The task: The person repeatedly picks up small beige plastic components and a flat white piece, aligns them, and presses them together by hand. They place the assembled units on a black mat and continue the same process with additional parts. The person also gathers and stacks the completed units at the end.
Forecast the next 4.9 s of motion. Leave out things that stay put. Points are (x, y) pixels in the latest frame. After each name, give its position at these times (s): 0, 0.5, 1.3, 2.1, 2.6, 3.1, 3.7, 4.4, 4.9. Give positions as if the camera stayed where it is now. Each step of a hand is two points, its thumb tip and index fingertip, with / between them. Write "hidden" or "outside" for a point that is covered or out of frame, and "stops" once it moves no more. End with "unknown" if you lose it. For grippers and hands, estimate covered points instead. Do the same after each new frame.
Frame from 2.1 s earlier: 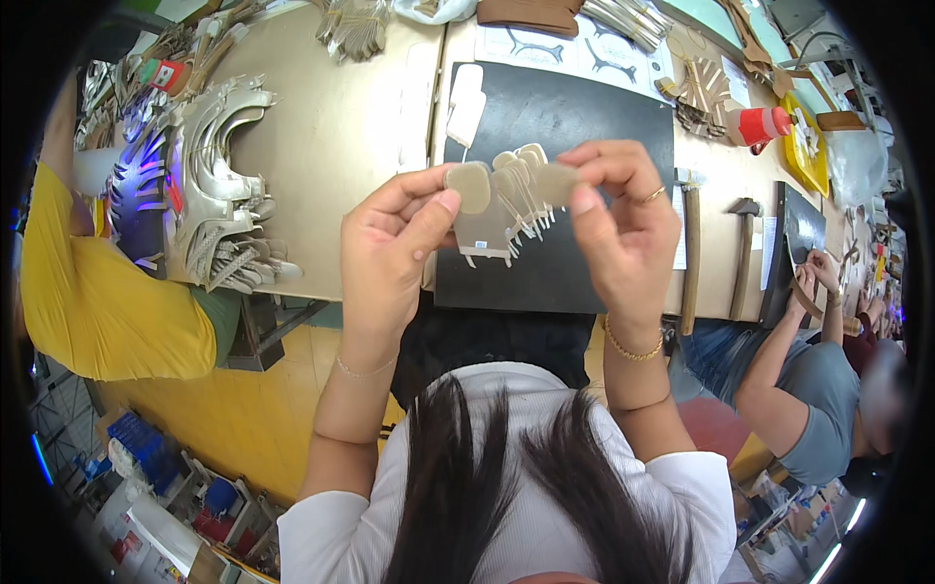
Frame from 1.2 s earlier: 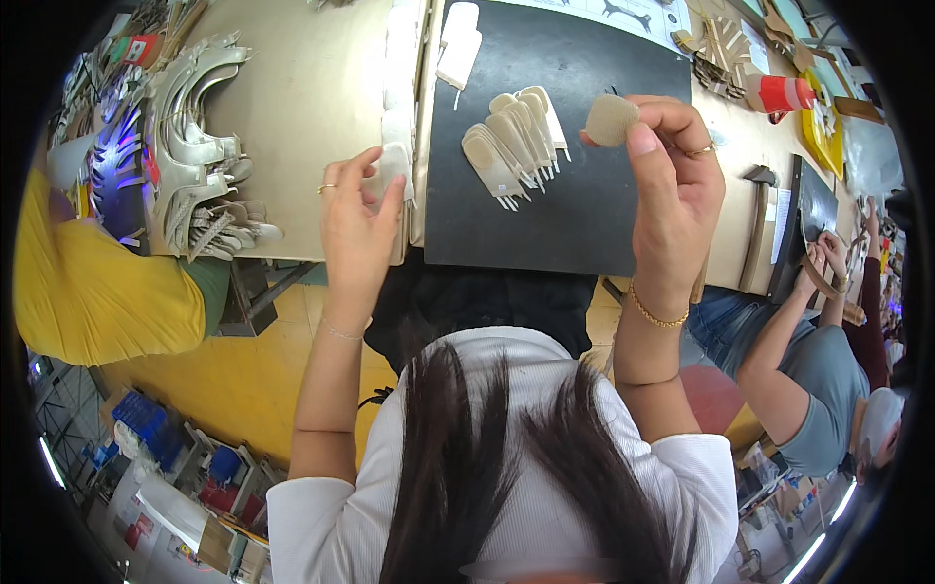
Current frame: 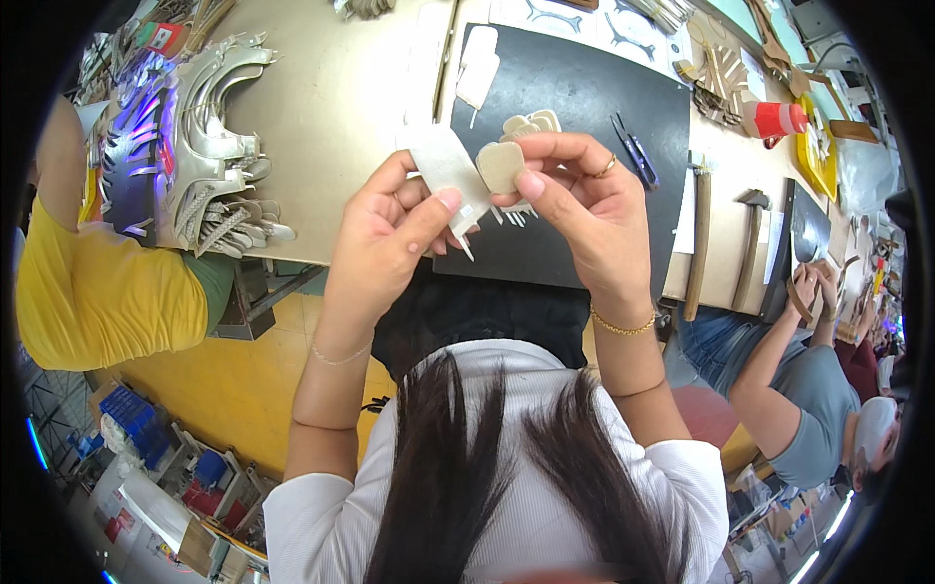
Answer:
small rounded beige pad: (500, 166) (491, 189) (492, 179) (496, 175) (492, 177) (502, 184) (488, 162) (494, 165) (494, 167)
flat white piece with two prongs: (449, 174) (487, 160) (502, 193) (511, 194) (504, 205) (514, 220) (503, 192) stops
flat white piece with two prongs: (418, 157) (418, 157) (418, 157) (418, 157) (418, 157) (418, 157) (416, 159) (414, 159) (397, 157)
left hand: (454, 187)/(455, 159) (483, 192)/(485, 154) (500, 224)/(493, 164) (498, 203)/(500, 170) (490, 203)/(496, 177) (501, 205)/(505, 187) (498, 181)/(490, 185) (420, 176)/(395, 166) (406, 169)/(390, 180)
right hand: (523, 177)/(515, 146) (514, 197)/(519, 187) (516, 187)/(528, 182) (522, 185)/(535, 182) (513, 190)/(530, 185) (514, 187)/(521, 154) (501, 161)/(501, 153) (498, 165)/(509, 135) outside

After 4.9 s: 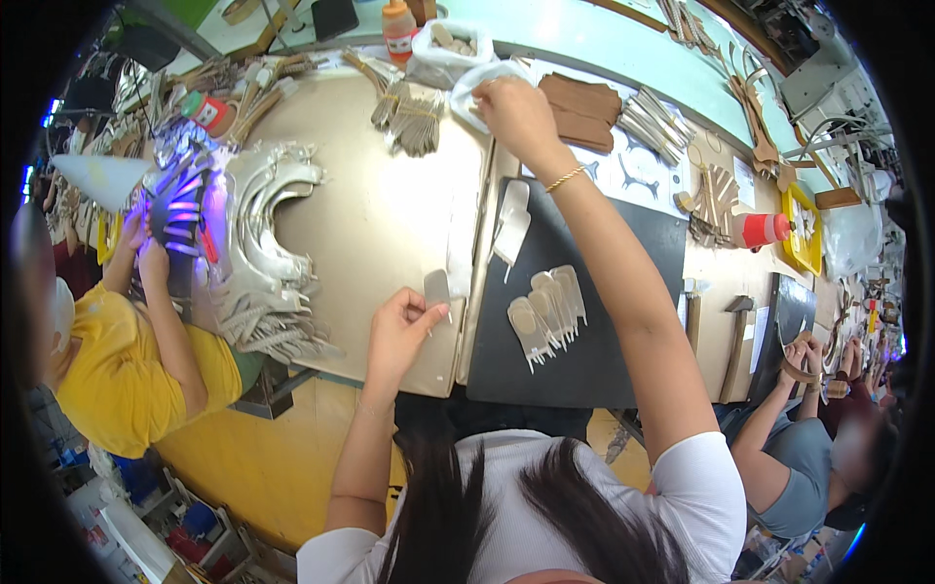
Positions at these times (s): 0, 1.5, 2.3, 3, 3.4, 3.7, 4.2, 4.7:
flat white piece with two prongs: (437, 293) (479, 290) (501, 313) (524, 324) (530, 339) (535, 340) (532, 348) (534, 349)
small rounded beige pad: hidden (604, 205) (573, 305) (526, 333) stops
left hand: (445, 306)/(430, 313) (483, 308)/(476, 286) (501, 320)/(494, 293) (522, 340)/(514, 296) (524, 350)/(516, 306) (528, 353)/(520, 310) (522, 346)/(518, 316) (523, 347)/(521, 319)
right hand: (484, 106)/(480, 100) (608, 221)/(607, 178) (577, 314)/(575, 300) (537, 342)/(544, 332) stops

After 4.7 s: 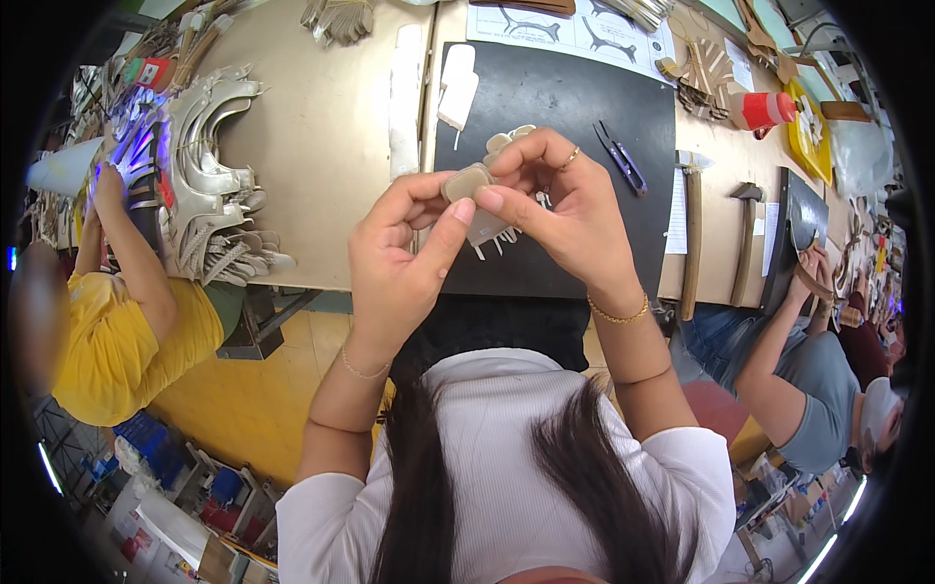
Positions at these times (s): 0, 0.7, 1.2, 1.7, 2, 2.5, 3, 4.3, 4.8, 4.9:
flat white piece with two prongs: (476, 204) (486, 208) (481, 216) (476, 177) (470, 162) (455, 147) (458, 170) (476, 216) stops
small rounded beige pad: (466, 185) (474, 180) (471, 190) (470, 153) (463, 138) (450, 123) (449, 147) (465, 203) stops
flat white piece with two prongs: (457, 101) (457, 101) (457, 101) (457, 101) (457, 101) (457, 101) (457, 101) (455, 102) (452, 116) (463, 123)
small rounded beige pad: hidden hidden hidden hidden hidden hidden hidden (582, 184) (543, 163) (536, 160)
flat white piece with two prongs: (459, 64) (459, 64) (459, 64) (459, 64) (459, 64) (459, 64) (459, 64) (459, 64) (456, 81) (456, 84)
left hand: (464, 205)/(460, 173) (465, 196)/(467, 173) (467, 204)/(462, 179) (468, 189)/(459, 135) (464, 180)/(455, 127) (447, 158)/(443, 112) (438, 157)/(437, 134) (459, 119)/(435, 82) (456, 131)/(451, 114) (464, 138)/(459, 120)
right hand: (480, 192)/(496, 185) (482, 196)/(497, 194) (483, 199)/(501, 190) (486, 178)/(490, 150) (480, 157)/(479, 135) (468, 143)/(466, 124) (468, 162)/(475, 150) (596, 172)/(585, 175) (557, 152)/(547, 152) (548, 149)/(539, 150)

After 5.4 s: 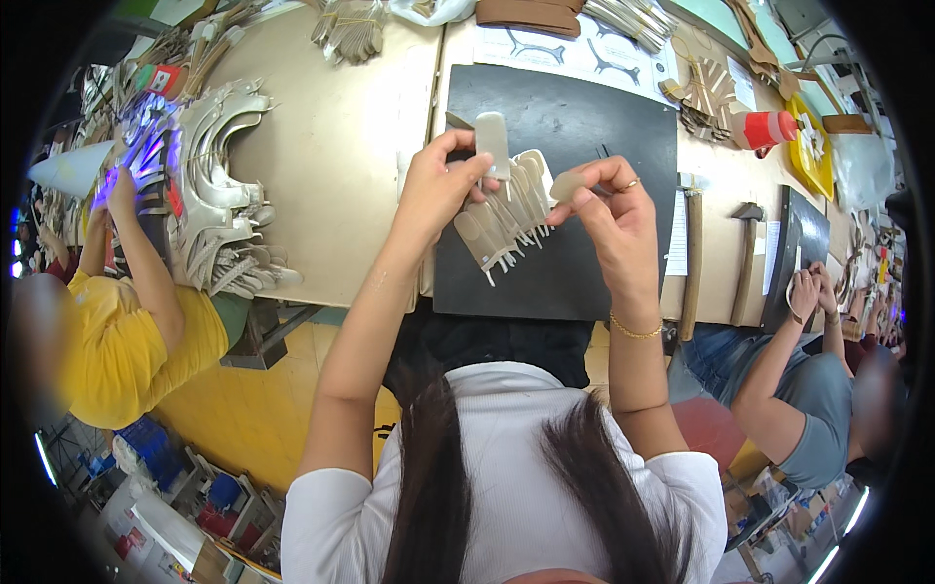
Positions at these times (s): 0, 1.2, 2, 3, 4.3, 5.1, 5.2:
flat white piece with two prongs: (492, 146) (518, 129) (522, 220) (527, 219) (529, 248) (520, 243) (516, 246)
small rounded beige pad: (565, 187) (585, 166) (493, 211) (519, 209) (519, 223) (514, 215) (510, 218)
flat white piece with two prongs: (460, 124) (502, 103) (508, 117) stops
left hand: (490, 155)/(488, 145) (516, 131)/(514, 130) (515, 236)/(510, 183) (513, 238)/(509, 186) (507, 248)/(512, 207) (501, 231)/(500, 217) (499, 232)/(497, 219)
right hand: (575, 189)/(573, 182) (596, 176)/(595, 164) (532, 216)/(544, 211) (521, 221)/(544, 214) (518, 230)/(540, 208) (514, 220)/(514, 210) (507, 222)/(508, 211)

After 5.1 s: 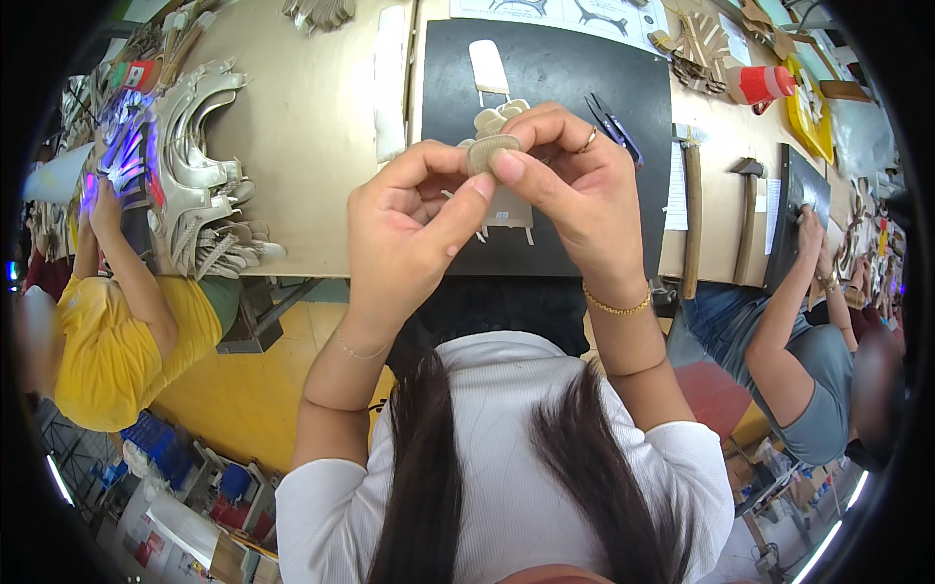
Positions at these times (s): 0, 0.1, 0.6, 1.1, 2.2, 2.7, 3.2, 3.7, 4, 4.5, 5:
flat white piece with two prongs: (503, 185) (499, 189) (448, 210) (456, 201) stops
small rounded beige pad: (494, 155) (490, 159) (433, 195) (442, 187) (442, 187) (442, 187) hidden hidden hidden hidden hidden
flat white piece with two prongs: (488, 67) (488, 67) (488, 67) (488, 67) (489, 66) (496, 82) (521, 133) (519, 172) (522, 185) (523, 190) (521, 205)
small rounded beige pad: hidden hidden hidden hidden outside (574, 60) (516, 142) (512, 159) (517, 179) stops
left hand: (483, 177)/(481, 162) (480, 178)/(478, 165) (431, 202)/(427, 189) (467, 112)/(442, 77) (491, 87)/(477, 41) (492, 99)/(476, 52) (507, 164)/(496, 99) (503, 196)/(493, 129) (504, 213)/(503, 145) (503, 222)/(503, 151) (456, 176)/(495, 150)
right hand: (495, 162)/(496, 153) (488, 164)/(489, 156) (519, 117)/(517, 103) outside outside (562, 78)/(550, 64) (529, 158)/(540, 142) (524, 176)/(549, 157) (528, 192)/(558, 174) (523, 195)/(559, 148) (521, 205)/(539, 189)

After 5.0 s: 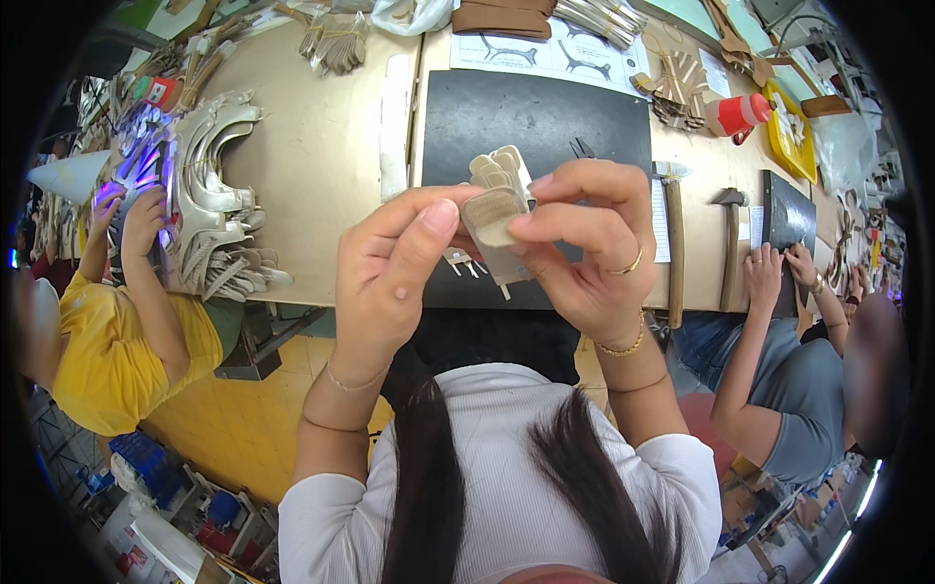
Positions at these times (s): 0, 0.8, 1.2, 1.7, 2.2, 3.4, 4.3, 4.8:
flat white piece with two prongs: (500, 234) (499, 229) (504, 232) (504, 237) (511, 243) (425, 242) stops
small rounded beige pad: (494, 218) (489, 207) (492, 206) (490, 213) (499, 219) (423, 230) stops
flat white piece with two prongs: hidden hidden (395, 182) (395, 182) (395, 182) (388, 201) (354, 174) (346, 187)
small rounded beige pad: hidden hidden hidden hidden hidden hidden (461, 232) (513, 201)
left hand: (449, 212)/(482, 190) (461, 199)/(478, 187) (500, 226)/(495, 212) (503, 233)/(501, 225) (512, 245)/(506, 240) (408, 199)/(371, 184) (363, 181)/(359, 183) (351, 195)/(347, 188)
right hand: (505, 238)/(516, 222) (522, 210)/(516, 203) (514, 213)/(521, 211) (514, 220)/(519, 212) (503, 220)/(515, 208) (490, 301)/(479, 245) (459, 254)/(457, 217) (502, 226)/(518, 211)

